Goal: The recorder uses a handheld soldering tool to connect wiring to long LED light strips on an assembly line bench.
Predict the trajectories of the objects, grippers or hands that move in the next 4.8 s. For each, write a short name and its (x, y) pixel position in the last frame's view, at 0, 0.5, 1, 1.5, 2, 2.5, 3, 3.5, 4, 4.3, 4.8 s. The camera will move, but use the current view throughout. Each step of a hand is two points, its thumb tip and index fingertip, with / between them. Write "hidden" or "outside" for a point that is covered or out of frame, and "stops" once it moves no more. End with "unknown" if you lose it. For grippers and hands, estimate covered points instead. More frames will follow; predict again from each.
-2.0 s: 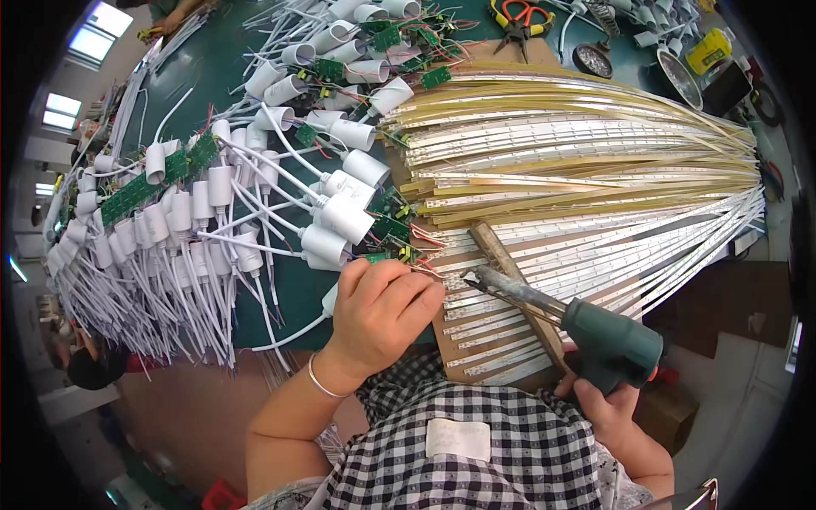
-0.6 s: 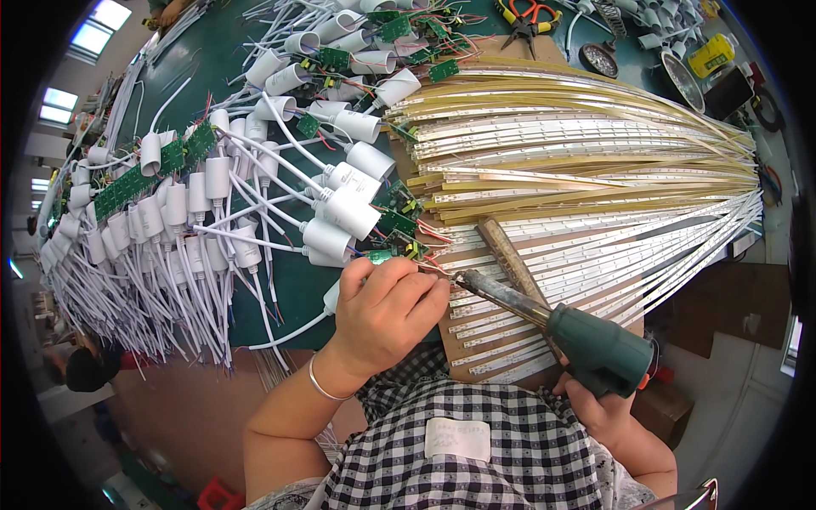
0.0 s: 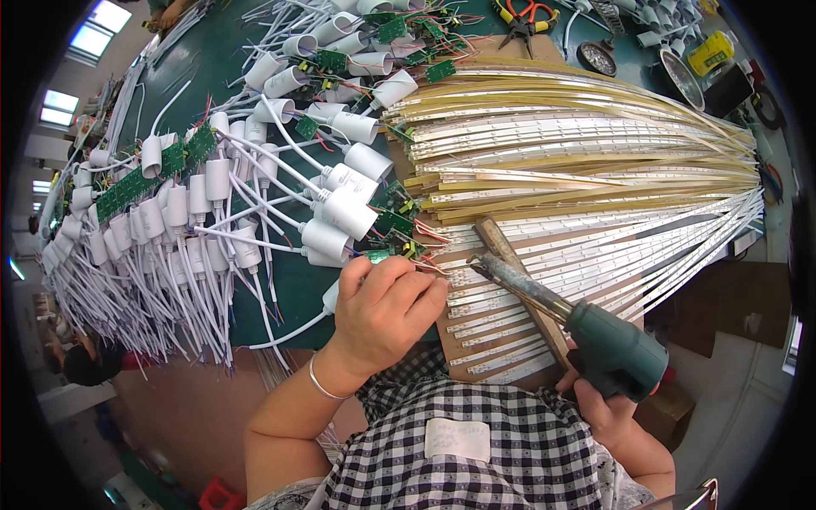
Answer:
green soldering gun: (608, 343) (604, 345) (602, 342) (591, 343) (591, 343) (603, 348) (598, 347) (585, 352) (578, 356) (596, 354) (597, 351)
right hand: (578, 392)/(588, 335) (576, 394)/(586, 334) (576, 392)/(584, 334) (572, 389)/(576, 338) (573, 386)/(573, 341) (584, 391)/(577, 346) (576, 390)/(578, 350) (571, 388)/(567, 347) (558, 397)/(554, 375) (576, 390)/(571, 348) (578, 389)/(576, 344)

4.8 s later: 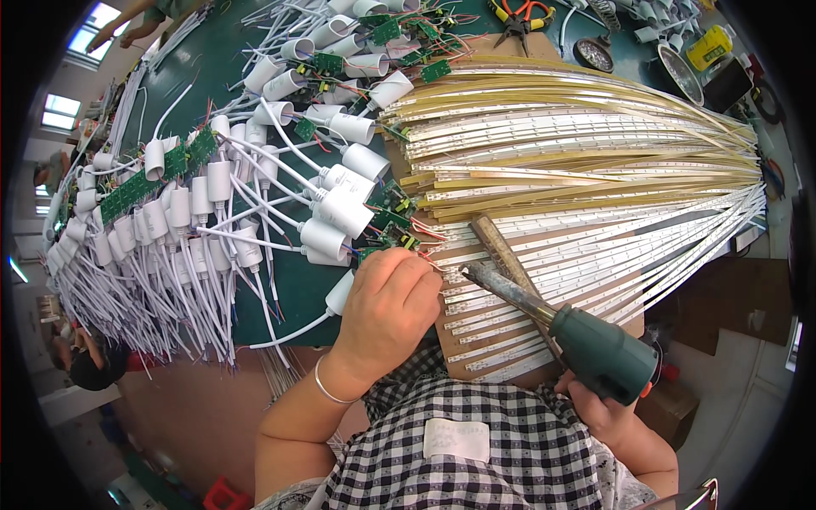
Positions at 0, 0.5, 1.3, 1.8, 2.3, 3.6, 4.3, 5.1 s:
green soldering gun: (597, 348) (597, 344) (581, 352) (597, 348) (596, 345) (584, 342) (604, 333) (592, 333)
right hand: (577, 387)/(575, 341) (578, 385)/(580, 335) (557, 396)/(555, 370) (578, 384)/(574, 340) (568, 390)/(569, 356) (558, 389)/(559, 360) (580, 384)/(583, 330) (571, 377)/(570, 351)

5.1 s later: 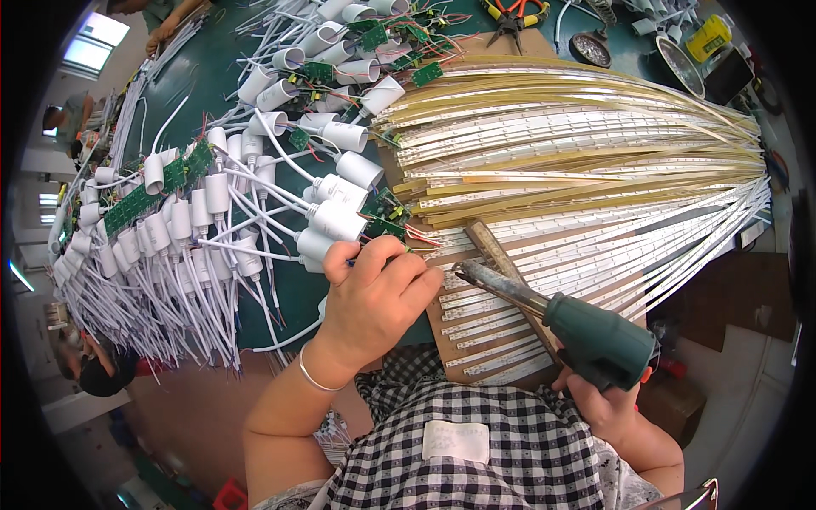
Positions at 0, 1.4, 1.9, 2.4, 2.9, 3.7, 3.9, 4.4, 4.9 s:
green soldering gun: (592, 337) (693, 87) (736, 148) (763, 208) (778, 262) (734, 268) (716, 280) (548, 311) (556, 311)
left hand: (421, 283)/(433, 274) (425, 276)/(433, 269) (427, 273)/(436, 270) (428, 278)/(433, 278) (346, 72)/(345, 78) unknown
right hand: (570, 381)/(569, 355) (696, 121)/(700, 101) unknown

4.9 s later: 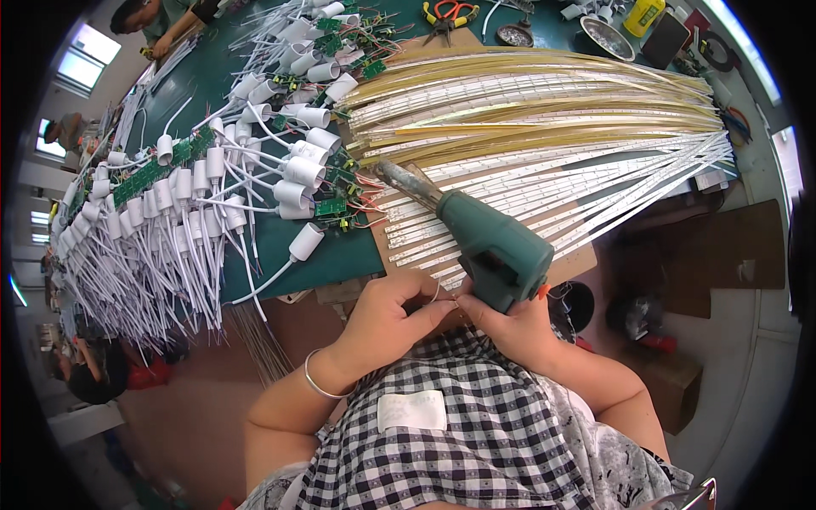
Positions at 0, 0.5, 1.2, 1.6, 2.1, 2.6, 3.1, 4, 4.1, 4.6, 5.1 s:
green soldering gun: (491, 242) (482, 252) (488, 250) (534, 230) (579, 247) (588, 242) (589, 247) (562, 305) (565, 306) (542, 304) (526, 304)
white end cap with cable and circuit board: (306, 241) (306, 241) (306, 241) (297, 240) (288, 239) (315, 240) (302, 192) (294, 248) stops
white end cap with cable and circuit board: (292, 194) (292, 194) (292, 194) (292, 194) (292, 194) (292, 194) (292, 194) (297, 209) stops
short thin white wire: (440, 293) (431, 300) (443, 305) (411, 259) (375, 209) hidden hidden hidden hidden hidden hidden
left hand: (446, 309)/(435, 304) (438, 316)/(430, 315) (443, 325)/(437, 316) (322, 247)/(325, 227) (366, 229)/(367, 226) (305, 284)/(299, 276) (267, 193)/(267, 187) (373, 236)/(379, 230) stops
right hand: (460, 304)/(463, 280) (455, 308)/(458, 279) (458, 314)/(460, 287) (483, 296)/(484, 267) (526, 301)/(527, 273) (540, 297)/(541, 271) (539, 303)/(541, 287) (527, 335)/(518, 306) (527, 334)/(517, 303) (520, 339)/(506, 285) (504, 347)/(495, 310)

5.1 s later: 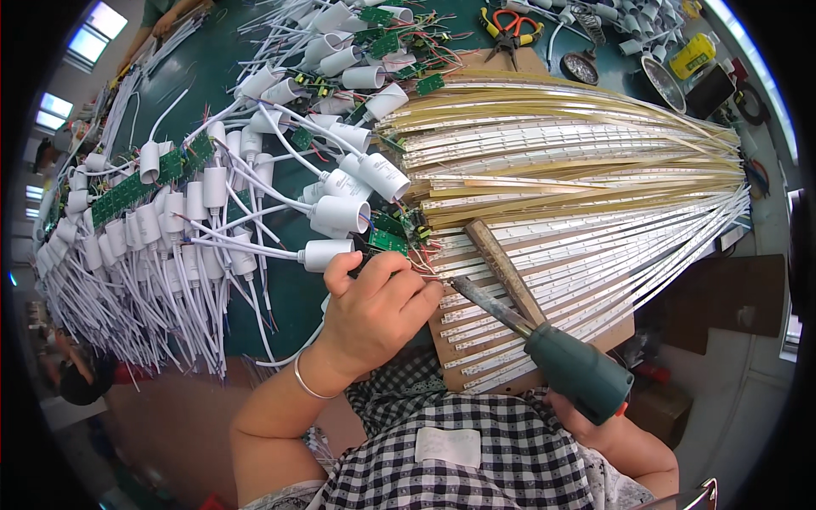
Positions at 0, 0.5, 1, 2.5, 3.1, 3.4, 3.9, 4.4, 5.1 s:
green soldering gun: (573, 367) (570, 365) (582, 368) (593, 362) (591, 361) (590, 361) (577, 361) (596, 357) (612, 356)

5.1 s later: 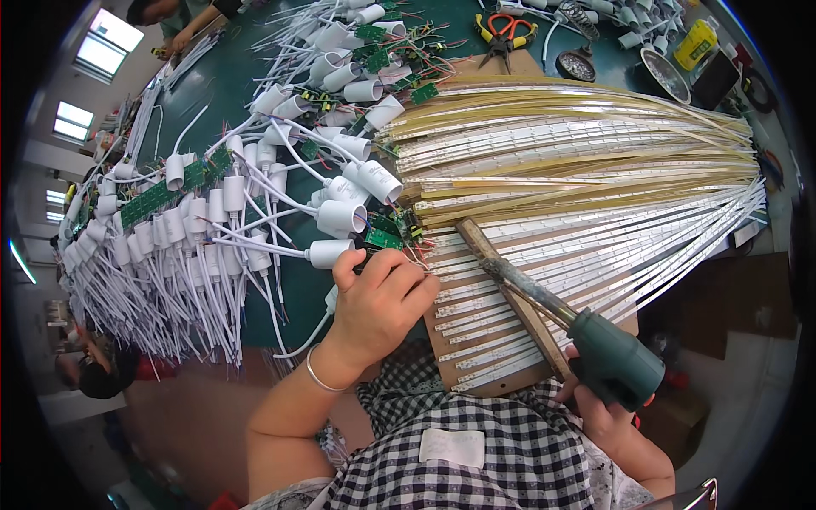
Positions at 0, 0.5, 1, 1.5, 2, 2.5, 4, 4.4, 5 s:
green soldering gun: (611, 354) (637, 331) (650, 324) (647, 324) (653, 321) (649, 296) (532, 302) (518, 308) (530, 302)
white end cap with cable and circuit board: (331, 300) (347, 293) (378, 207) stops
white end cap with cable and circuit board: hidden hidden hidden (346, 109) (280, 88) (295, 163) (348, 143) stops
left hand: (421, 290)/(431, 283) (350, 318)/(335, 293) (316, 171)/(332, 149) (350, 109)/(351, 105) (245, 35)/(250, 38) (235, 91)/(227, 82) (473, 355)/(472, 347) (472, 357)/(469, 351) (476, 360)/(473, 358)
right hand: (581, 397)/(580, 344) (602, 369)/(605, 323) (615, 361)/(613, 323) (607, 366)/(616, 318) (612, 363)/(618, 319) (619, 340)/(615, 313) (495, 361)/(501, 331) (490, 362)/(495, 332) (494, 357)/(501, 332)

